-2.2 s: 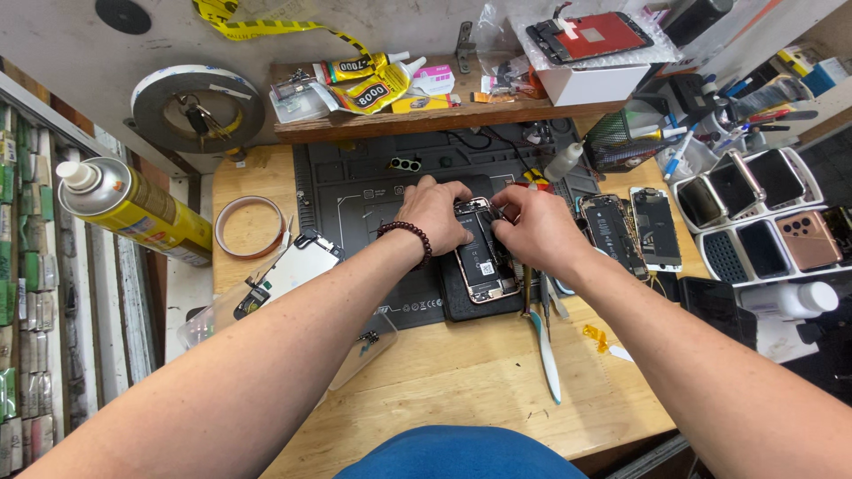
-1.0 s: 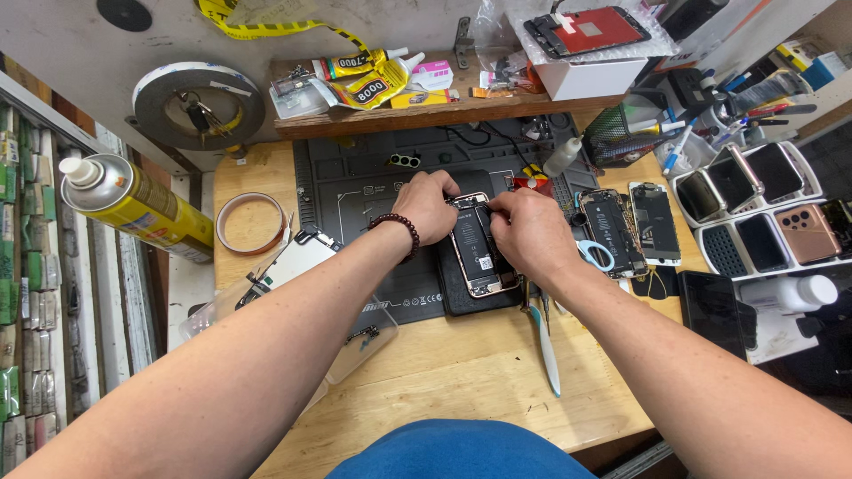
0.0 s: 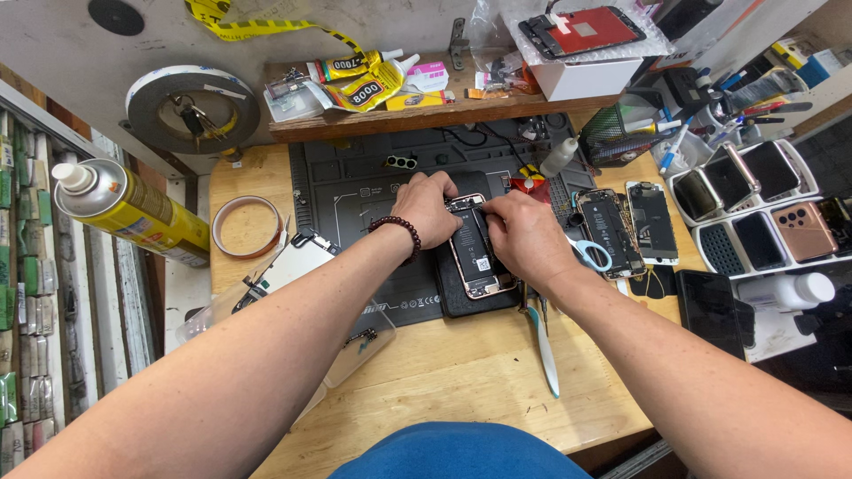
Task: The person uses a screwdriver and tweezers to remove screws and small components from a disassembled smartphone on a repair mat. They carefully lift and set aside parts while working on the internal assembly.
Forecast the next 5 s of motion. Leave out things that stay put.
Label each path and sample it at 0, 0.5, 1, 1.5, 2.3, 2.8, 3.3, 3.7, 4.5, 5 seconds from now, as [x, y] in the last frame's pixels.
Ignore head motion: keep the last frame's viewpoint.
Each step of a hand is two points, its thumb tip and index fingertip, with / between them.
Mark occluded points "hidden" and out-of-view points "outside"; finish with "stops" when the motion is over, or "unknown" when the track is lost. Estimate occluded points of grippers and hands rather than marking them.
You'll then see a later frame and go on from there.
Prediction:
small gold-handled screwdriver: [522, 294] [522, 294] [522, 294] [522, 294] [522, 294] [522, 294] [522, 294] [530, 266] [495, 197] [494, 194]
right hand: [492, 218]/[486, 208] [494, 218]/[486, 207] [490, 222]/[484, 210] [492, 222]/[484, 210] [492, 220]/[484, 210] [492, 218]/[487, 209] [552, 259]/[558, 253] [525, 270]/[540, 274] [500, 178]/[508, 162] [499, 178]/[502, 169]

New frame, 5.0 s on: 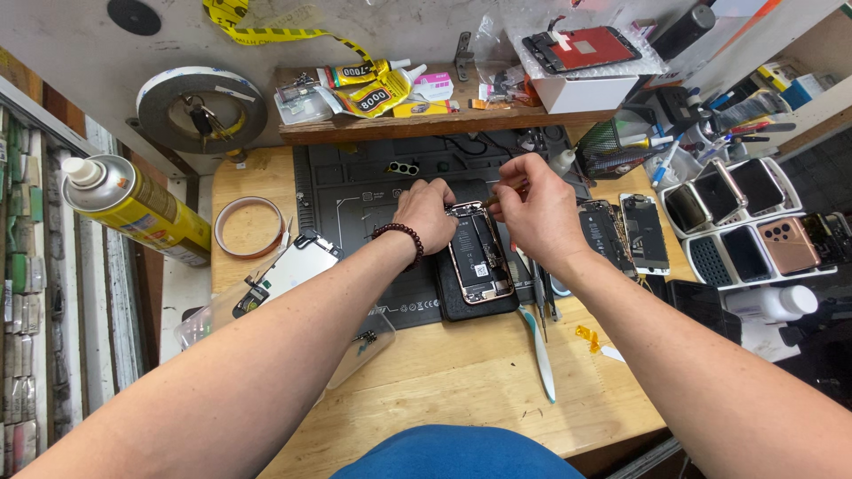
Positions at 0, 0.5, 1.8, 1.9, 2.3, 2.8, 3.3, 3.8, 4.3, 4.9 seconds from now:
small gold-handled screwdriver: [502, 197] [494, 189] [487, 189] [487, 190] [482, 187] [484, 188] [487, 189] [490, 190] [508, 189] [514, 197]
right hand: [499, 187]/[502, 178] [489, 182]/[491, 177] [477, 189]/[482, 180] [479, 184]/[497, 180] [482, 189]/[470, 175] [476, 188]/[472, 179] [475, 187]/[465, 178] [483, 188]/[471, 179] [502, 184]/[499, 171] [514, 190]/[518, 177]

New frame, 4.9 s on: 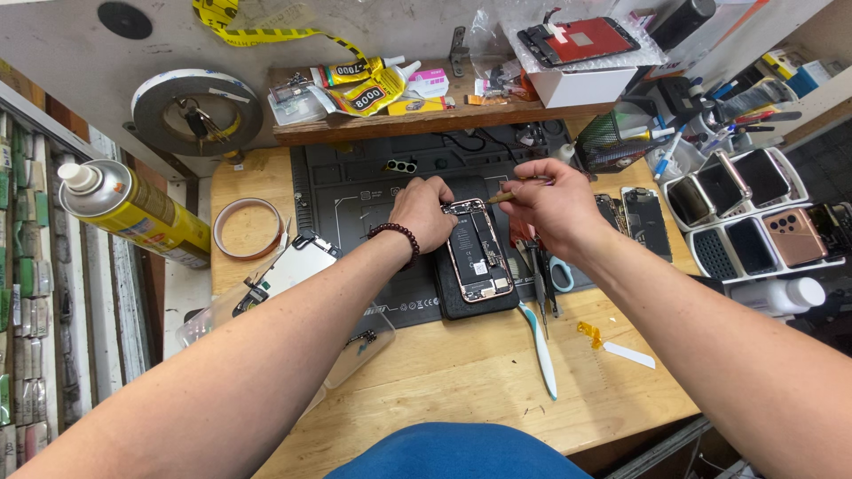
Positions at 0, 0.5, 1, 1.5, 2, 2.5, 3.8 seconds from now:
small gold-handled screwdriver: [510, 194] [509, 204] [506, 207] [472, 233] [507, 227] [548, 270] hidden
left hand: [455, 222]/[448, 204] [454, 223]/[444, 202] [450, 225]/[440, 207] [432, 237]/[431, 229] [311, 196]/[311, 181] [303, 190]/[316, 179] [461, 254]/[444, 194]
right hand: [513, 186]/[518, 172] [518, 193]/[520, 183] [519, 197]/[516, 185] [485, 221]/[483, 209] [520, 216]/[517, 206] [548, 236]/[549, 206] [476, 254]/[496, 248]

